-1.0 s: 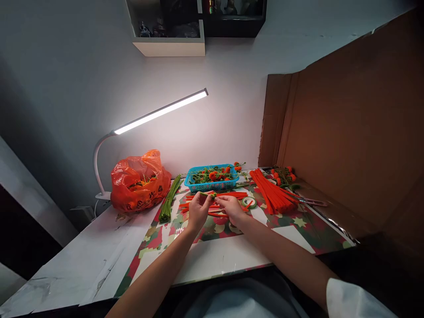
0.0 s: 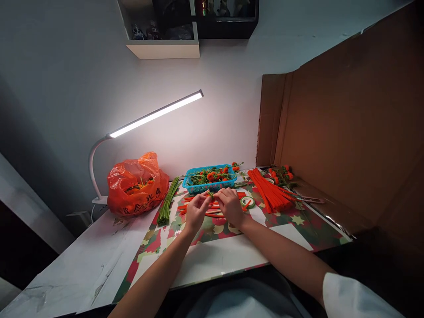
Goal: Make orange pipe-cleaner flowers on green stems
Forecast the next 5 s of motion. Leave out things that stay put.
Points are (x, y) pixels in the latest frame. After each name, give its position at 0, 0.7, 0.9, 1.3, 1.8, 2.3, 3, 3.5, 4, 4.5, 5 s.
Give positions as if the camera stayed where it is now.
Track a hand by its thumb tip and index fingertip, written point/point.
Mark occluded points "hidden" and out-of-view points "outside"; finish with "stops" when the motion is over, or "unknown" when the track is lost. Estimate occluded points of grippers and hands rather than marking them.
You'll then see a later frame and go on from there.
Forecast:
right hand: (216, 197)/(213, 199) (215, 200)/(212, 204) (215, 198)/(214, 201) (214, 198)/(214, 202) (216, 199)/(214, 202) (214, 200)/(213, 203) (215, 203)/(221, 203) (214, 196)/(215, 198) (214, 198)/(215, 198) (215, 196)/(217, 202) (216, 197)/(218, 204)

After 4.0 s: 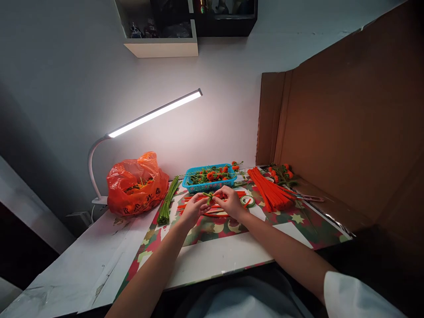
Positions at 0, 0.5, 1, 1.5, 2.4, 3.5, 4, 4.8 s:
left hand: (210, 198)/(206, 196) (209, 197)/(205, 196) (212, 199)/(213, 203) (212, 202)/(211, 207) (209, 200)/(205, 204) (211, 198)/(210, 201) (212, 201)/(212, 202) (215, 203)/(212, 198)
right hand: (214, 197)/(215, 198) (215, 195)/(217, 201) (216, 197)/(218, 203) (215, 200)/(220, 205) (214, 200)/(213, 199) stops

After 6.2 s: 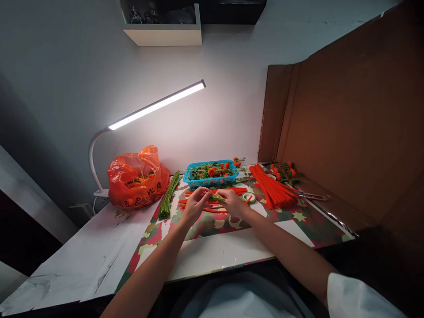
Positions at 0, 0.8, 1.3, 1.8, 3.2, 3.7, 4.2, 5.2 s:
left hand: (210, 193)/(211, 194) (211, 197)/(212, 191) (211, 197)/(210, 197) (211, 198)/(213, 196) (212, 198)/(212, 201) (213, 199)/(213, 202) (211, 200)/(211, 203) (210, 196)/(206, 200)
right hand: (213, 195)/(222, 203) (220, 189)/(218, 191) (214, 197)/(215, 199) (213, 194)/(215, 198) (215, 194)/(217, 197) (214, 197)/(220, 203) (218, 196)/(219, 201) (215, 199)/(215, 202)

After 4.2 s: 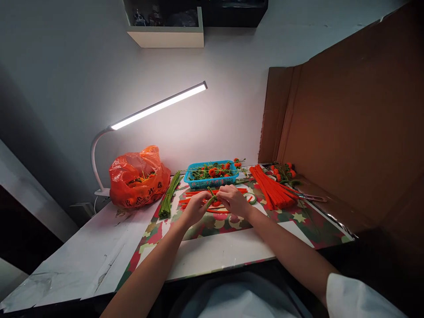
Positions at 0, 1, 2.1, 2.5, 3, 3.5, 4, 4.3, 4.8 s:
left hand: (212, 200)/(212, 203) (211, 196)/(207, 200) (211, 195)/(210, 200) (210, 195)/(207, 201) (211, 196)/(210, 202) (210, 193)/(207, 199) (209, 193)/(207, 200) (209, 194)/(207, 200) (208, 193)/(208, 187)
right hand: (218, 196)/(219, 202) (216, 199)/(215, 202) (213, 200)/(211, 195) (213, 196)/(218, 197) (217, 193)/(220, 193) (216, 194)/(214, 197) (215, 197)/(214, 198) (214, 194)/(216, 200) (217, 195)/(218, 196)

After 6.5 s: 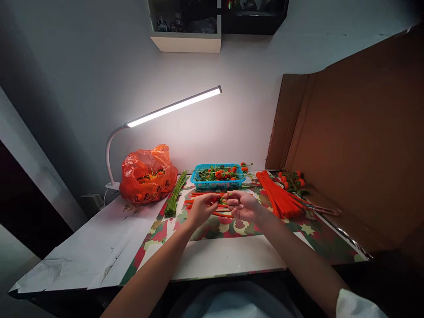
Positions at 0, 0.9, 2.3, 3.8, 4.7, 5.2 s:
orange pipe-cleaner flower with green stem: (223, 197) (219, 202) (220, 201) (221, 204) (219, 202) (218, 208)
left hand: (218, 202)/(223, 198) (218, 202)/(218, 203) (219, 203)/(215, 205) (224, 209)/(221, 207) (221, 205)/(218, 205) (218, 208)/(219, 209)
right hand: (227, 194)/(229, 195) (221, 200)/(218, 203) (219, 201)/(218, 203) (220, 202)/(222, 203) (227, 196)/(226, 185) (221, 206)/(220, 208)

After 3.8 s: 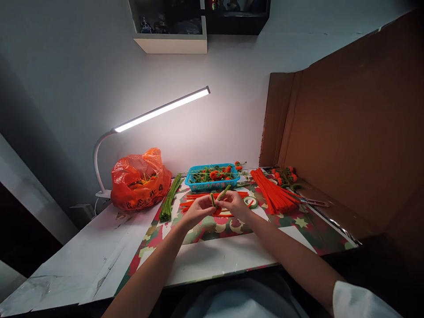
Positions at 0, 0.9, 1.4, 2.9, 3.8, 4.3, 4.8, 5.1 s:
left hand: (219, 209)/(217, 207) (216, 206)/(213, 206) (213, 208)/(215, 210) (215, 201)/(216, 204) (216, 201)/(214, 204) (213, 198)/(212, 201) stops
right hand: (215, 202)/(217, 203) (222, 196)/(221, 185) (216, 206)/(215, 209) (218, 205)/(217, 209) (219, 200)/(217, 203) (218, 201)/(216, 206) (218, 201)/(217, 205) (217, 201)/(216, 200)

